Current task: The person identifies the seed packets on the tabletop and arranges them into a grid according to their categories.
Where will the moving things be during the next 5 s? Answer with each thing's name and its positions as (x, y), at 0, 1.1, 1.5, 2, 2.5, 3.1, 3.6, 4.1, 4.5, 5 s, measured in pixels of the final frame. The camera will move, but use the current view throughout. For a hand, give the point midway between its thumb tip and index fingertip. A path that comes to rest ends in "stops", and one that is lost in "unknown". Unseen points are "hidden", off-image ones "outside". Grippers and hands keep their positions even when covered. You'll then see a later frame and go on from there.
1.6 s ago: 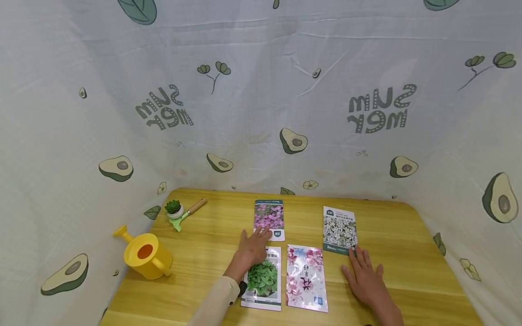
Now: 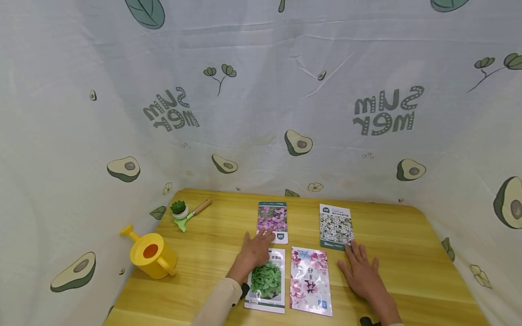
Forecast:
white flower seed packet: (336, 226) (327, 225) (323, 225) (319, 223) (316, 224) (313, 223) (311, 222) stops

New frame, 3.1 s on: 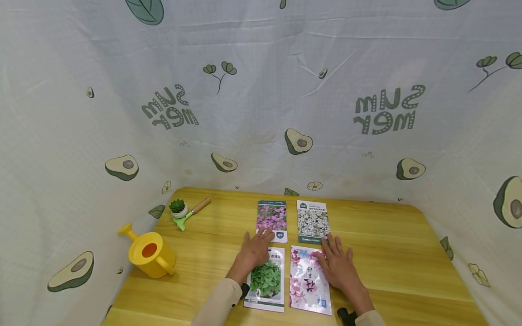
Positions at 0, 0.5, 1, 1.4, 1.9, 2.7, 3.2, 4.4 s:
left hand: (280, 243) (280, 243) (280, 242) (282, 241) (284, 241) (292, 271) (290, 279) (293, 277)
right hand: (331, 248) (328, 248) (325, 248) (324, 248) (324, 247) (315, 273) (314, 281) (316, 282)

